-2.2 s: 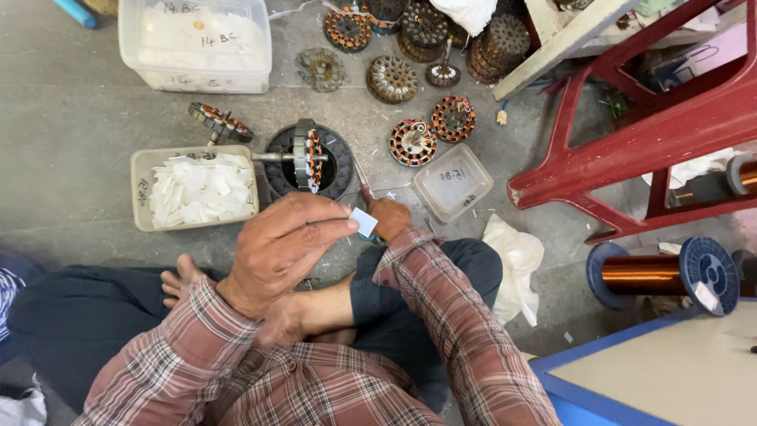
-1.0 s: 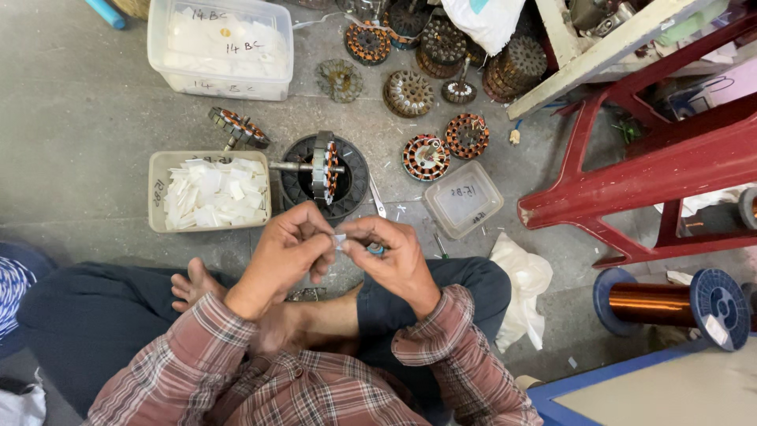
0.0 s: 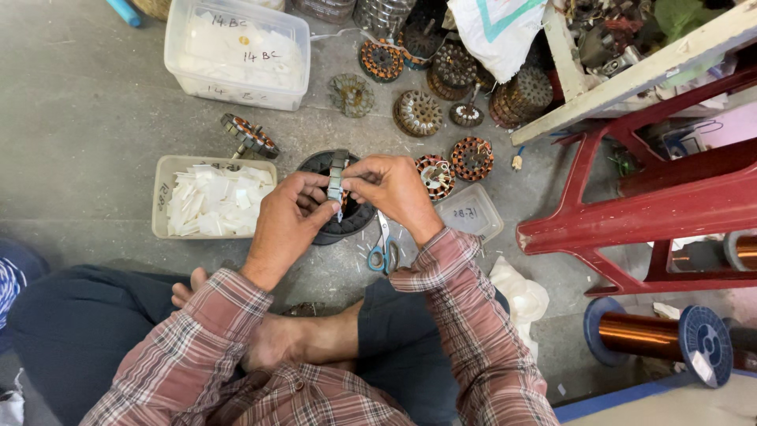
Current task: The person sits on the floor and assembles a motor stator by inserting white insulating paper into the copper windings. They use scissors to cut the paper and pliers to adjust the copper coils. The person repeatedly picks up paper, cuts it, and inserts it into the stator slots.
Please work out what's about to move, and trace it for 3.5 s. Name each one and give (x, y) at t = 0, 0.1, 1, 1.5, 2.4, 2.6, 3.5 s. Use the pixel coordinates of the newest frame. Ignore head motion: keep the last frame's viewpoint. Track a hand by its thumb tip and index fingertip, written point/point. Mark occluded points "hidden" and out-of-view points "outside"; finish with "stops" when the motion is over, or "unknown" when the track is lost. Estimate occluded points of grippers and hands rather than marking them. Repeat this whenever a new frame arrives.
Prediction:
copper-wound stator on a shaft: (337, 186) (336, 186) (340, 190) (342, 189) (326, 201) (330, 204) (325, 183)
left hand: (336, 207)/(326, 186) (336, 207)/(328, 186) (336, 208)/(331, 182) (315, 196)/(327, 180) (336, 241)/(352, 159) (343, 245)/(355, 163) (346, 219)/(343, 153)
right hand: (346, 182)/(344, 177) (346, 181)/(346, 174) (350, 187)/(349, 181) (350, 190)/(350, 180) (375, 263)/(386, 240) (374, 260)/(386, 237) (382, 251)/(388, 237)

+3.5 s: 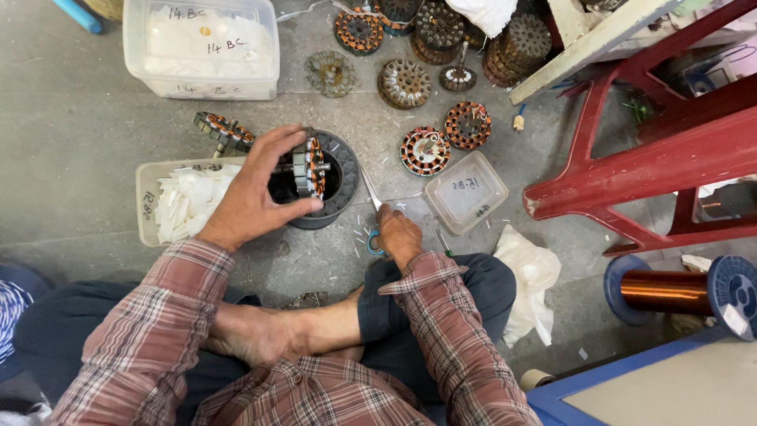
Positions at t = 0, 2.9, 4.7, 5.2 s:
copper-wound stator on a shaft: (310, 167) (303, 185) stops
teal-handled pliers: hidden hidden outside (227, 176)
left hand: (318, 209)/(303, 136) outside outside (150, 211)/(183, 211)
right hand: (381, 231)/(387, 216) (381, 253)/(384, 230) (369, 251)/(368, 228) (348, 242)/(352, 228)

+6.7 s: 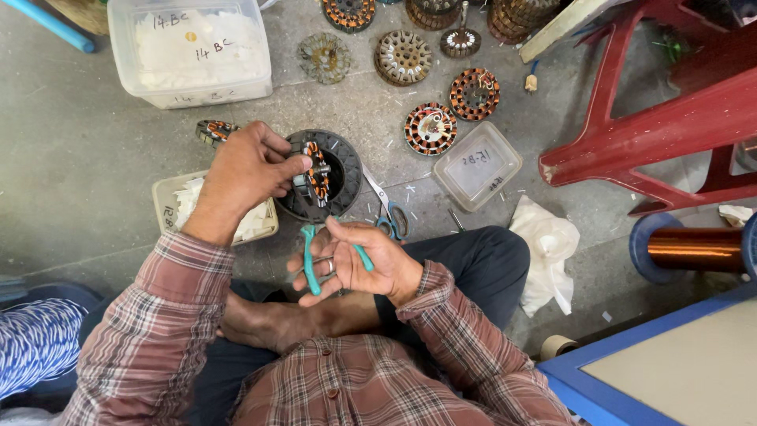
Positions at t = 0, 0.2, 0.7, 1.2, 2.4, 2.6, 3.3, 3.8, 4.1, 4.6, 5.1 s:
copper-wound stator on a shaft: (312, 173) (315, 173) (316, 172) (311, 166) (303, 168) (309, 185) (293, 175) (289, 173) stops
teal-handled pliers: (325, 227) (327, 226) (328, 227) (369, 232) (415, 208) stops
copper-wound stator with white lead wires: (431, 129) (431, 129) (431, 129) (431, 129) (431, 129) (431, 129) (431, 129) (431, 129) (422, 126) (412, 126) (412, 128)
left hand: (306, 160)/(284, 155) (308, 163)/(286, 156) (309, 166)/(287, 157) (300, 167)/(284, 171) (311, 187)/(284, 185) (307, 192)/(285, 185) (291, 179)/(274, 184) (287, 177)/(268, 182) stops
right hand: (336, 217)/(318, 252) (337, 214)/(321, 247) (334, 213)/(315, 244) (371, 230)/(352, 249) (504, 232)/(501, 219) (513, 238)/(508, 226) (473, 231)/(480, 229) (458, 221)/(479, 228) (423, 124)/(436, 109) (445, 100)/(437, 104) (444, 100)/(435, 103)

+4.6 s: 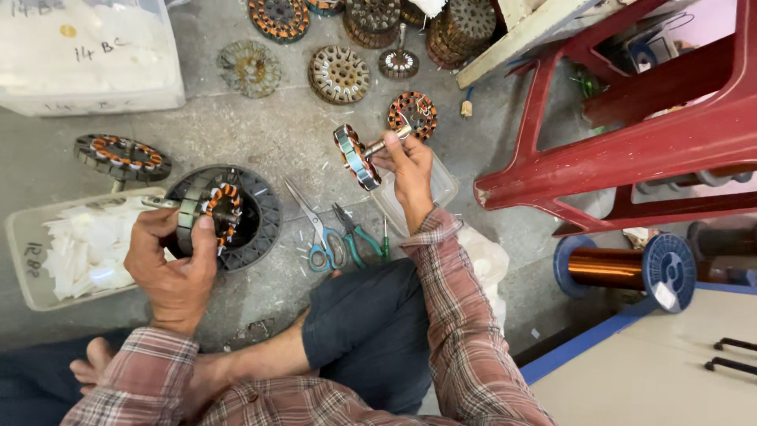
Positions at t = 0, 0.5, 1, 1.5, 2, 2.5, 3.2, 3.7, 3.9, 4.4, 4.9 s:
copper-wound stator on a shaft: (209, 215) (212, 215) (213, 215) (214, 216) (219, 217) (231, 222) (228, 220) (232, 218) stops
small green-handled screwdriver: (386, 241) (386, 241) (386, 241) (386, 241) (353, 248) (289, 262) (224, 256) (227, 251) (228, 251) (243, 251) (239, 249)
left hand: (206, 221)/(179, 228) (209, 222)/(181, 228) (210, 222)/(182, 229) (210, 223)/(184, 230) (214, 224)/(192, 227) (226, 233)/(198, 233) stops
right hand: (392, 136)/(383, 138) (391, 138)/(382, 138) (364, 145)/(362, 139) (378, 165)/(387, 155) (384, 240)/(392, 243) (302, 266)/(289, 248) (240, 264)/(235, 245) (238, 254)/(246, 247) (242, 252)/(250, 243) (245, 254)/(246, 239) (242, 249)/(239, 235)

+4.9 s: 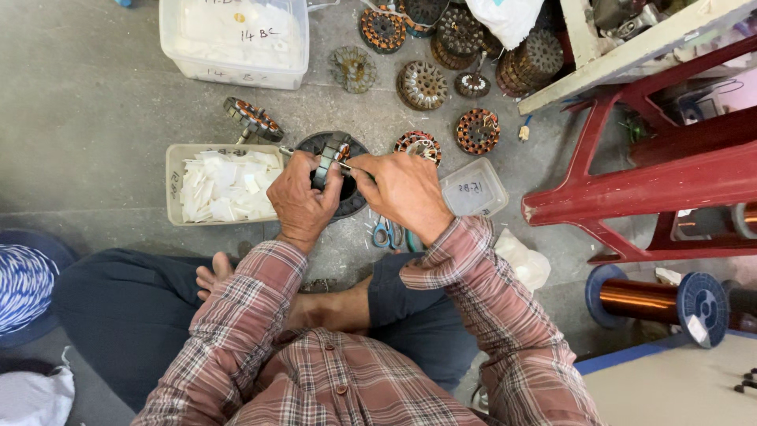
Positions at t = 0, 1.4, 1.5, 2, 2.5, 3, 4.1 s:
small white insulating paper piece: hidden hidden hidden hidden (249, 194) (305, 200) (340, 225)
blue-handled scissors: (386, 228) (386, 228) (386, 228) (390, 208) (385, 219) (390, 224) hidden
small green-handled screwdriver: (357, 172) hidden hidden (435, 220) stops
left hand: (336, 165)/(317, 163) (231, 183)/(227, 174) (230, 187)/(227, 179) (260, 189)/(252, 184) (250, 190)/(250, 193) (298, 205)/(300, 189) (330, 230)/(332, 226)
right hand: (356, 174)/(352, 165) (424, 220)/(430, 215) (425, 219)/(432, 215) (388, 236)/(394, 227) (388, 227)/(391, 210) (385, 243)/(388, 211) (349, 227)/(346, 217)

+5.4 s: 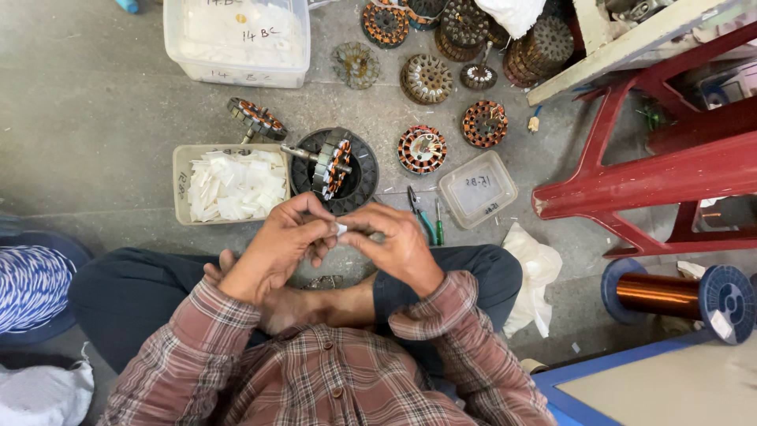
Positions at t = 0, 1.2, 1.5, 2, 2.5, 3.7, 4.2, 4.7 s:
copper-wound stator on a shaft: (332, 164) (334, 172) (335, 173) (333, 175) (338, 173) (348, 172) (348, 172) (347, 179)
small white insulating paper piece: (339, 230) (339, 166) (334, 169) hidden hidden hidden hidden hidden
left hand: (330, 221)/(328, 220) (324, 189)/(317, 160) (327, 192)/(326, 165) (317, 170)/(323, 159) (318, 170)/(325, 156) (321, 171)/(322, 161) (320, 171)/(322, 163) (329, 166)/(328, 163)
right hand: (344, 235)/(343, 219) (347, 173)/(348, 156) (343, 171)/(343, 165) (338, 175)/(341, 166) (339, 173)/(342, 164) (346, 175)/(349, 165) (349, 176)/(352, 172) (354, 170)/(355, 168)

